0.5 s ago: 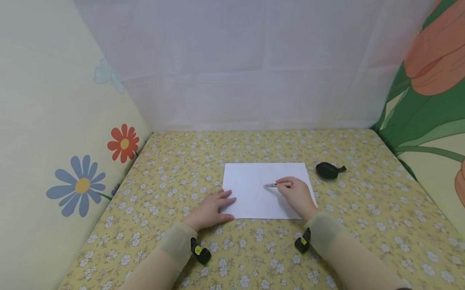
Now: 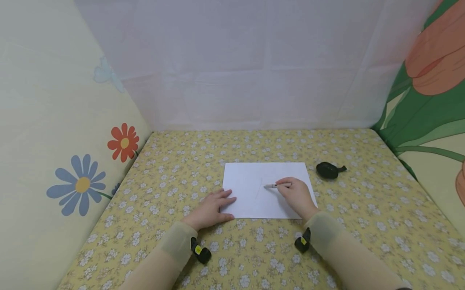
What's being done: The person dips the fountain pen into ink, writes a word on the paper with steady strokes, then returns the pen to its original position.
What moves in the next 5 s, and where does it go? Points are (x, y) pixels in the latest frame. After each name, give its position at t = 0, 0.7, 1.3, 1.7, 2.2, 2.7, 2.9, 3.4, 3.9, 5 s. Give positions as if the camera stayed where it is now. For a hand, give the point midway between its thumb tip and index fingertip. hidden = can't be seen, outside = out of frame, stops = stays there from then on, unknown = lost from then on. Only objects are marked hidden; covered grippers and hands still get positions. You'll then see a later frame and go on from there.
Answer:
light-colored fountain pen: (277, 185) (281, 189) (284, 192) (285, 193) (288, 195) (289, 195) (289, 193) (287, 188) (293, 183) (316, 174)
right hand: (270, 185) (273, 189) (276, 191) (278, 192) (280, 193) (281, 194) (281, 192) (279, 186) (284, 181) (308, 171)

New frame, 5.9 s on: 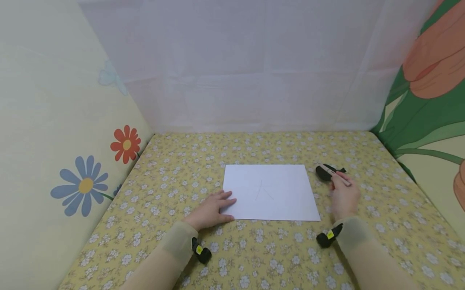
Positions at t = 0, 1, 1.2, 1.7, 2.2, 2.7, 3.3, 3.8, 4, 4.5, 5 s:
light-colored fountain pen: (335, 175) (347, 179) (347, 178) (346, 179) stops
right hand: (327, 173) (338, 176) (339, 177) (339, 178) (338, 180) (338, 183) (337, 185) (339, 183) (339, 182) stops

